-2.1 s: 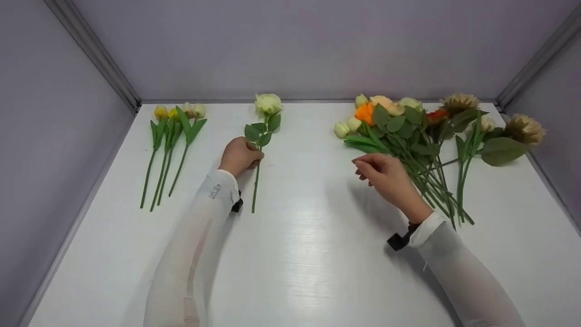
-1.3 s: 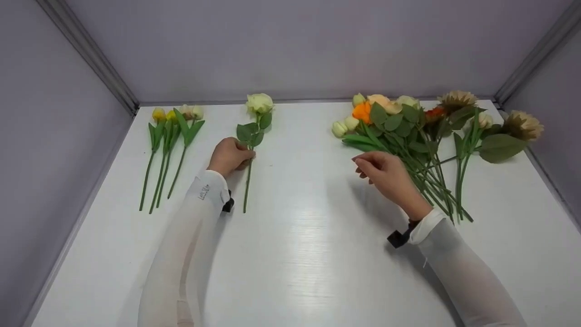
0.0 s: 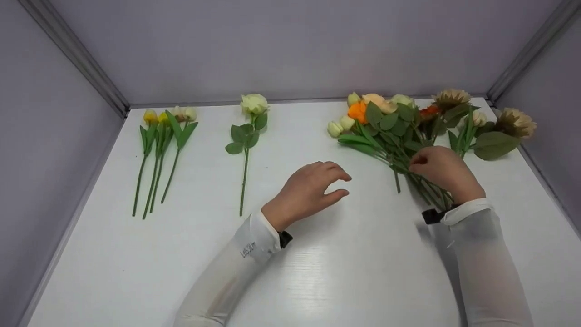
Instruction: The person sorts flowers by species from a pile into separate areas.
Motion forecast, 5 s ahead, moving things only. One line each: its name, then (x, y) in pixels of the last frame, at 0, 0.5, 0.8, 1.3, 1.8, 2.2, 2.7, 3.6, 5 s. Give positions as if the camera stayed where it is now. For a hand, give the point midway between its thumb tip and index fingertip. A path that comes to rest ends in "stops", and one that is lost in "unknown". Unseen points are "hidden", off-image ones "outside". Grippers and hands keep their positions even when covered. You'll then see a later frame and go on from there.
white tulip: (378, 153) (375, 153) (368, 153) (365, 154) (350, 145) (313, 140) (312, 138) (165, 123) (149, 154)
left hand: (348, 186) (344, 190) (343, 190) (343, 191) (337, 177) (330, 158) (325, 156) (170, 137) (150, 150)
right hand: (409, 165) (405, 173) (397, 171) (393, 170) (380, 166) (348, 175) (340, 181) (342, 178) (335, 189)

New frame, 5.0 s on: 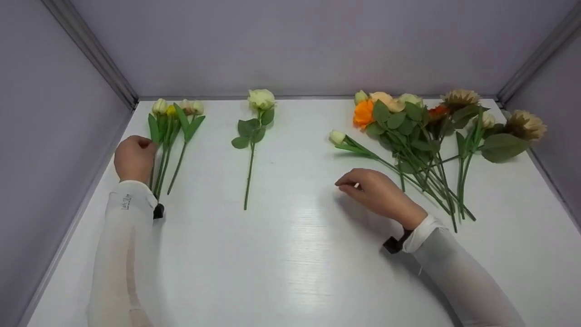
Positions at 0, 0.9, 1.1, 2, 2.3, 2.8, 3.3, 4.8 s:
white tulip with curved stem: (377, 158) (377, 158) (377, 157) (358, 147) (337, 140) (324, 146) (323, 141) (162, 142)
left hand: (158, 142) (345, 174) (354, 180) (342, 171) (338, 165) (335, 159) (331, 155) (159, 150)
right hand: (340, 186) (416, 181) (416, 182) (389, 171) (368, 173) (354, 184) (351, 183) (326, 194)

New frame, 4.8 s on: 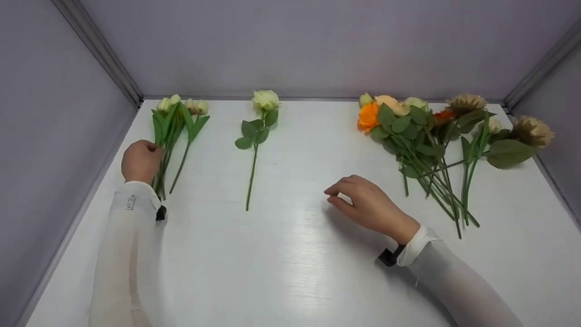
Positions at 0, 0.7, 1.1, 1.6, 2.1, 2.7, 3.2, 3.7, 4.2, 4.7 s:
large peach rose: (407, 136) (407, 136) (407, 136) (407, 136) (407, 136) (409, 140) (415, 134) (402, 116) (341, 127) (338, 129)
left hand: (162, 149) (178, 132) (238, 129) (333, 166) (378, 194) (369, 193) (367, 191) (360, 172) (346, 156) (346, 159)
right hand: (328, 197) (337, 190) (361, 175) (412, 157) (428, 170) (429, 172) (438, 169) (407, 153) (354, 173) (349, 176)

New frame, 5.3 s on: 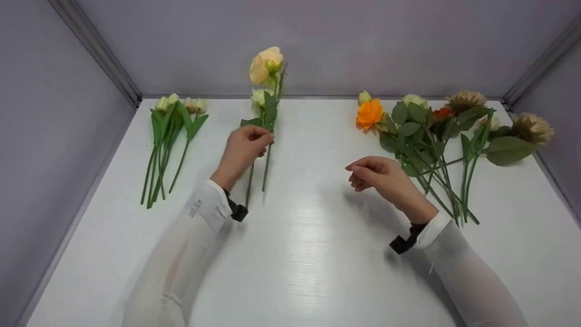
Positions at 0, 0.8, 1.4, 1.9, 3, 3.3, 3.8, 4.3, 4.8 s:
large peach rose: (271, 113) (241, 137) stops
pale green-white rose: (429, 137) (429, 137) (429, 137) (429, 137) (429, 137) (433, 140) (437, 135) (434, 119) (368, 122)
left hand: (274, 136) (242, 154) (241, 155) (254, 142) (393, 194) (384, 194) (386, 192) (378, 176) (361, 148)
right hand: (351, 169) (351, 170) (351, 170) (364, 165) (441, 165) (439, 169) (444, 164) (440, 149) (381, 157)

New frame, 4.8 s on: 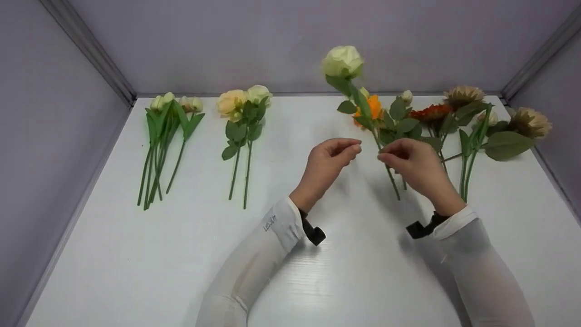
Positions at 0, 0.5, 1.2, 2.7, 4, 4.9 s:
pale green-white rose: (368, 120) (345, 125) (305, 112) (235, 129) stops
orange rose: (393, 137) (393, 137) (393, 137) (393, 137) (393, 137) (406, 155)
left hand: (360, 146) (353, 146) (305, 130) (233, 134) (379, 190) unknown
right hand: (380, 154) (359, 166) (358, 164) (348, 173) (439, 159) (423, 178)

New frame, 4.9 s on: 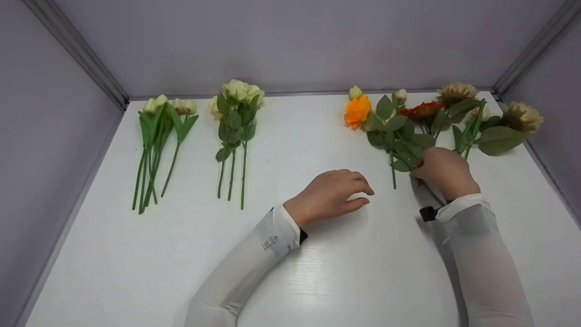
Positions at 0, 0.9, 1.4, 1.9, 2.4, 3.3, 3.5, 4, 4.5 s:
orange rose: (396, 153) (402, 142) (391, 141) (348, 130) (332, 131) (274, 112) (244, 114) (235, 130) (235, 130)
right hand: (417, 174) (413, 168) (401, 168) (362, 168) (345, 174) (349, 169) stops

